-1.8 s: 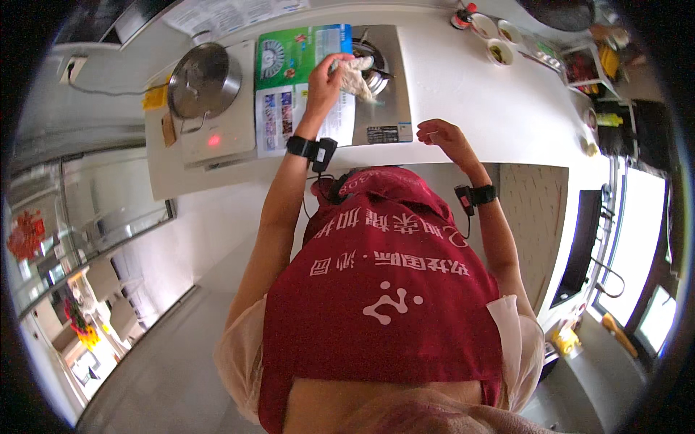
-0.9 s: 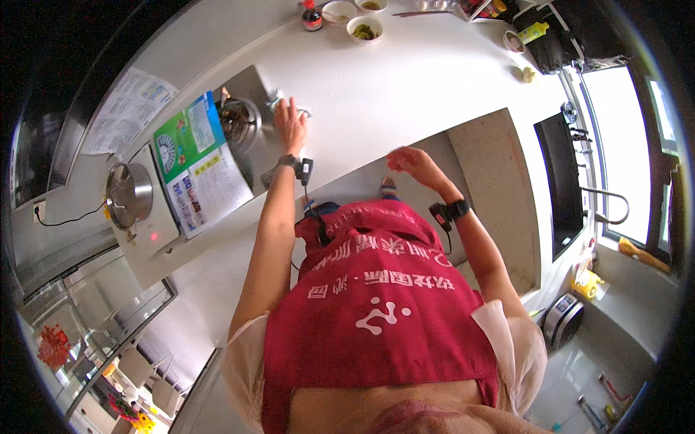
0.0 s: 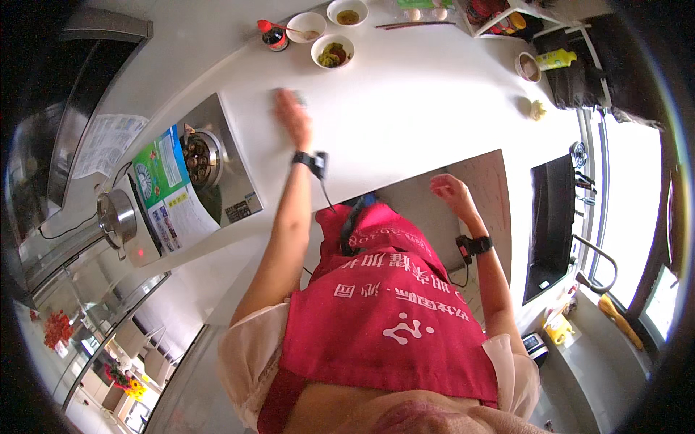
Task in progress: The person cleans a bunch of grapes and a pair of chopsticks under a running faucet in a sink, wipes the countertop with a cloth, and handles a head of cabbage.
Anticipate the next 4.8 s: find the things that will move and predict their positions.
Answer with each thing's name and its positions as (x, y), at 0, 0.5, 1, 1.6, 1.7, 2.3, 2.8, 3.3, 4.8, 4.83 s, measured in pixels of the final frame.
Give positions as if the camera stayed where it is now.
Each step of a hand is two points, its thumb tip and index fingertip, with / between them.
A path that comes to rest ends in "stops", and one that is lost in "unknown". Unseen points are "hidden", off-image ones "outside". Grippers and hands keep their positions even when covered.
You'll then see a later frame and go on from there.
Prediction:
white and green cloth: (290, 103) (265, 98) (307, 98) (327, 100) (319, 96) (317, 70) (388, 53) (264, 143) (378, 44) (379, 42)
white bowl of chopped green peppers: (332, 52) (353, 54) (350, 59) (284, 71) stops
pair of dark brown chopsticks: (415, 24) (415, 24) (415, 24) (415, 24) (415, 24) (424, 32) (490, 136) (479, 147) (507, 201) (507, 202)
left hand: (321, 108)/(312, 92) (266, 112)/(260, 94) (319, 124)/(309, 104) (354, 123)/(332, 100) (350, 116)/(323, 95) (354, 87)/(322, 65) (419, 89)/(399, 58) (291, 166)/(285, 153) (395, 75)/(397, 52) (393, 72)/(396, 49)
right hand: (437, 178)/(432, 173) (352, 77)/(362, 65) (334, 82)/(344, 67) (415, 51)/(416, 48) (407, 44)/(409, 39) (409, 48)/(407, 45) (465, 158)/(466, 153) (467, 159)/(465, 152) (471, 211)/(471, 208) (471, 210)/(471, 207)

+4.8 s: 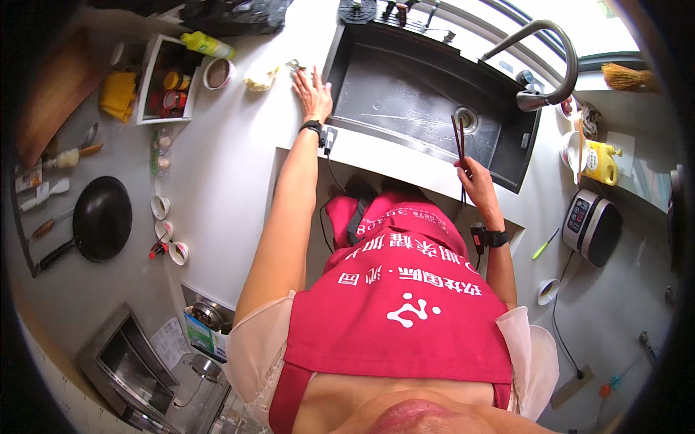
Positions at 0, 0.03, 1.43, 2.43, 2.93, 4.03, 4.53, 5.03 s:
white and green cloth: (296, 71) (296, 68) (469, 117) (439, 82) (426, 59) (473, 109) (471, 107) (474, 115)
pair of dark brown chopsticks: (462, 156) (462, 157) (505, 146) (500, 146) (504, 136) (500, 130) (512, 132) (509, 137)
left hand: (331, 84)/(316, 65) (328, 82)/(313, 64) (472, 120)/(470, 116) (441, 71)/(433, 80) (430, 50)/(420, 56) (476, 115)/(479, 110) (472, 95)/(471, 91) (477, 104)/(470, 103)
right hand: (462, 170)/(461, 166) (461, 169)/(461, 166) (459, 135)/(449, 131) (472, 155)/(468, 155) (468, 146)/(462, 145) (467, 132)/(461, 139) (469, 135)/(465, 141) (475, 143)/(473, 152)

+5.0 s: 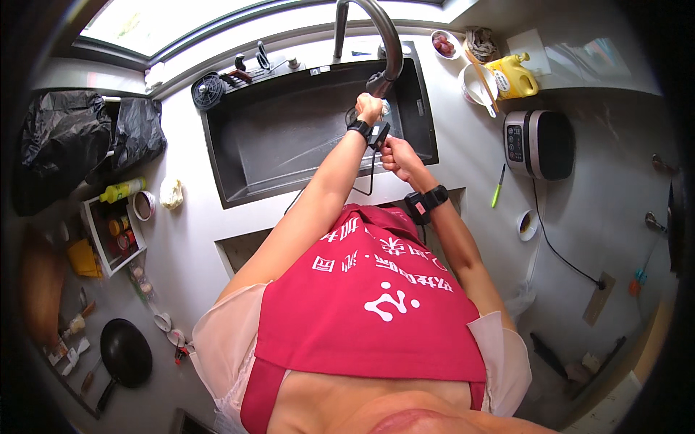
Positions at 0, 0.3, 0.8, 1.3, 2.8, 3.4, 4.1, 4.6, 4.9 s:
white and green cloth: (381, 107) (348, 87) (336, 92) (371, 100) (341, 103) (326, 90) (333, 95) (315, 116) (328, 127)
pair of dark brown chopsticks: (389, 126) (394, 128) (376, 121) (379, 127) (365, 104) (377, 117) (364, 114) (411, 117) (466, 138)
left hand: (378, 96)/(373, 99) (338, 74)/(347, 83) (328, 80)/(346, 83) (372, 104)/(377, 100) (343, 90)/(345, 85) (326, 79)/(326, 91) (327, 85)/(326, 94) (319, 121)/(318, 100) (325, 116)/(322, 103)
right hand: (386, 136)/(387, 146) (400, 143)/(397, 152) (375, 121)/(373, 131) (381, 134)/(380, 143) (362, 110)/(354, 108) (372, 125)/(368, 126) (362, 131)/(359, 140) (421, 140)/(415, 139) (464, 164)/(467, 154)

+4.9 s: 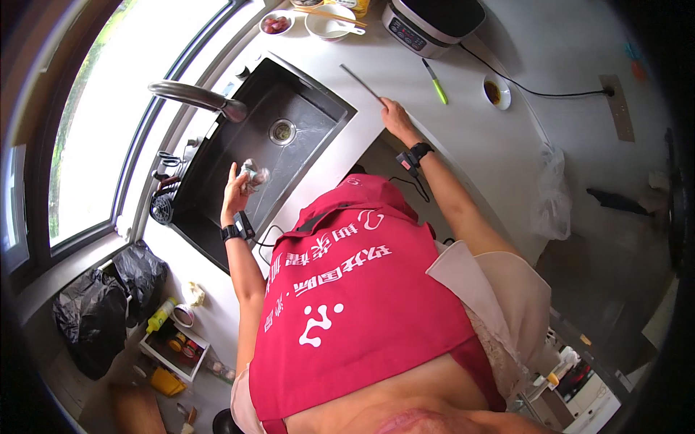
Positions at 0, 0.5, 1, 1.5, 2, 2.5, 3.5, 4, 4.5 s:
white and green cloth: (255, 175) (287, 136) (380, 120) (244, 74) (352, 127) (301, 186) (248, 294) (262, 311) (252, 253)
pair of dark brown chopsticks: (366, 87) (410, 86) (390, 75) (367, 66) (365, 57) (377, 86) (386, 88) stops
left hand: (244, 171)/(237, 161) (283, 144)/(281, 128) (376, 142)/(390, 132) (246, 98)/(244, 81) (348, 152)/(360, 135) (296, 207)/(296, 192) (259, 299)/(246, 298) (272, 308)/(261, 310) (262, 257)/(248, 255)
right hand: (387, 108)/(383, 97) (412, 104)/(417, 86) (412, 119)/(416, 98) (391, 111)/(390, 89) (392, 105)/(391, 82) (416, 96)/(415, 82) (361, 86)/(351, 74) (349, 101)/(333, 93) (344, 117)/(330, 113)

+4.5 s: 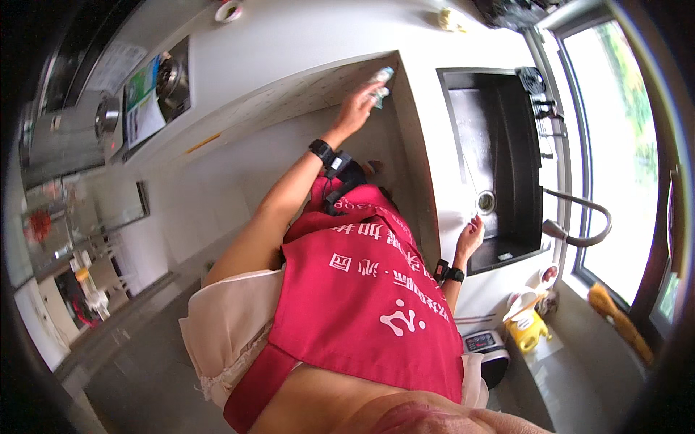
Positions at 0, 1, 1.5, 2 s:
white and green cloth: (381, 85) (424, 112) (361, 91) (327, 43)
left hand: (382, 101)/(390, 85) (412, 118)/(420, 102) (373, 81)/(362, 71) (303, 89)/(302, 80)
right hand: (470, 221)/(477, 211) (439, 133)/(434, 124) (446, 123)/(437, 118) (381, 92)/(373, 91)

